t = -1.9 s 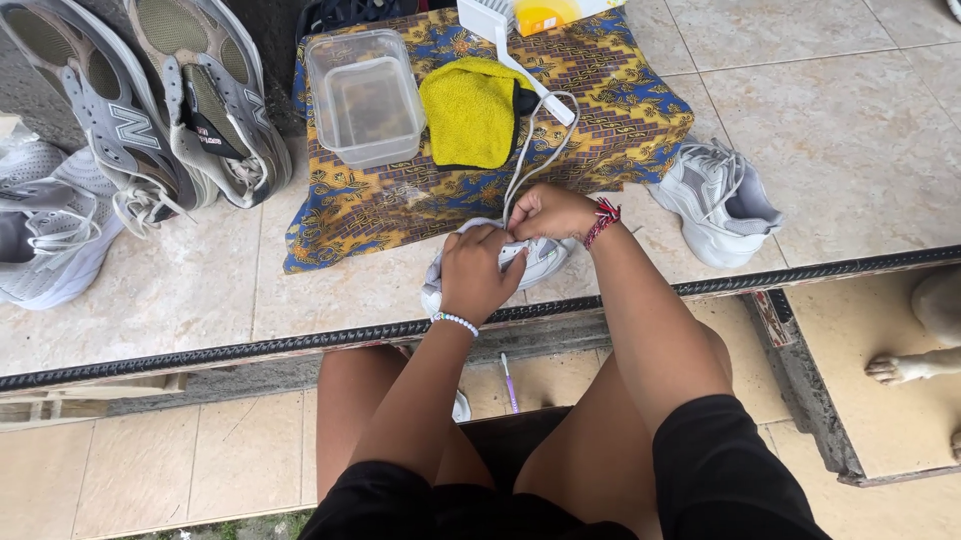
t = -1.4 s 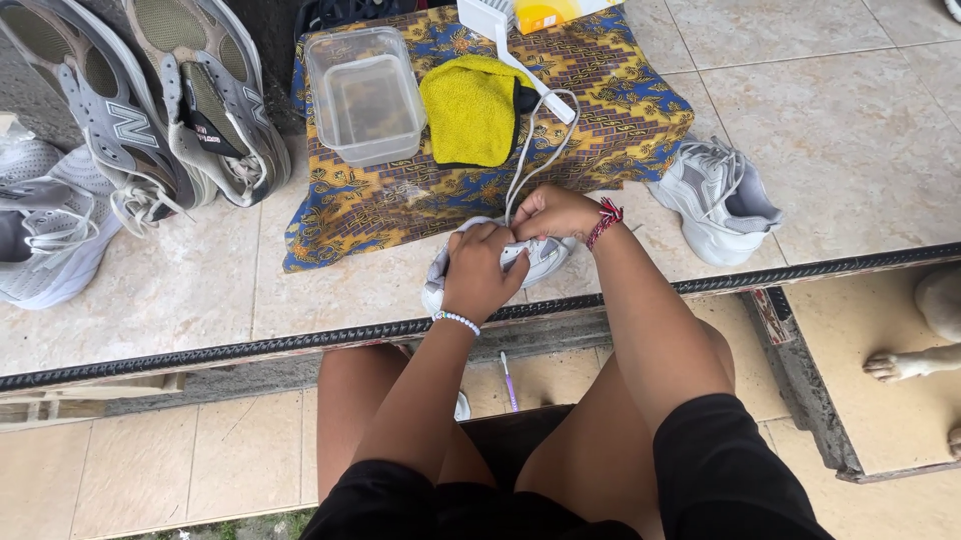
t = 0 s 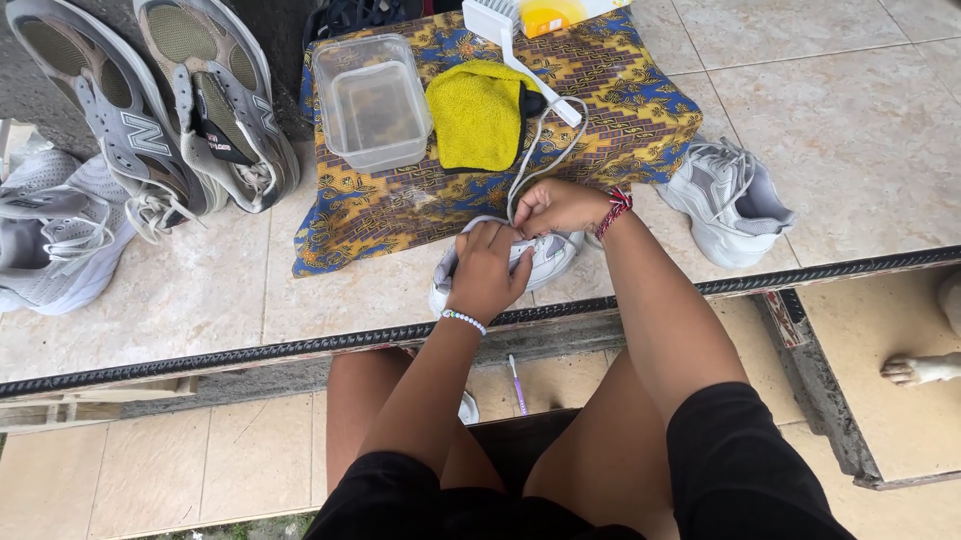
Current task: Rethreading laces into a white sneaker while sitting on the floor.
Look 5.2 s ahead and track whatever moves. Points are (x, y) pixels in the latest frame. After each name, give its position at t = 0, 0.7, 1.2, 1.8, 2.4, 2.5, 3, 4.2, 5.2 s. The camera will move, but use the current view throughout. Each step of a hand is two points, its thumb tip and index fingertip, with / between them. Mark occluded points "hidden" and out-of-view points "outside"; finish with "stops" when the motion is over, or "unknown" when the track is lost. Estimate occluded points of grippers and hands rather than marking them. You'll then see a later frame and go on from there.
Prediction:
right hand: (522, 238)/(512, 233) (520, 236)/(514, 228) (517, 239)/(517, 230) (523, 243)/(517, 235) (523, 245)/(515, 238) (523, 246)/(514, 239) (522, 244)/(518, 234) (524, 222)/(518, 213) (529, 239)/(522, 234)

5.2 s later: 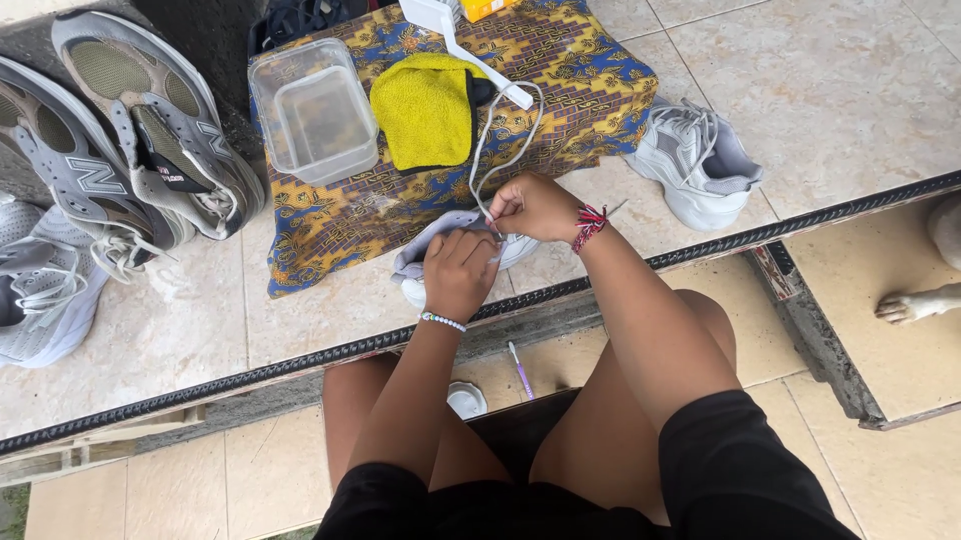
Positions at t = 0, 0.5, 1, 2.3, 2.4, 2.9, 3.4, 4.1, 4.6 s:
grey-white shoelace: (502, 156) (499, 158) (502, 156) (565, 150) (561, 151) (566, 216) (551, 228) (520, 200) (502, 221)
left hand: (495, 240)/(493, 252) (493, 237)/(485, 226) (484, 236)/(482, 220) (486, 237)/(481, 223) (485, 237)/(481, 222) (476, 230)/(477, 243) (479, 234)/(476, 248) (481, 232)/(478, 243) (479, 231)/(479, 239)
right hand: (498, 229)/(490, 225) (494, 220)/(489, 222) (505, 238)/(512, 234) (644, 73)/(620, 106) (606, 85)/(585, 104) (555, 182)/(559, 182) (528, 203)/(532, 201) (535, 172)/(527, 173) (510, 220)/(505, 222)

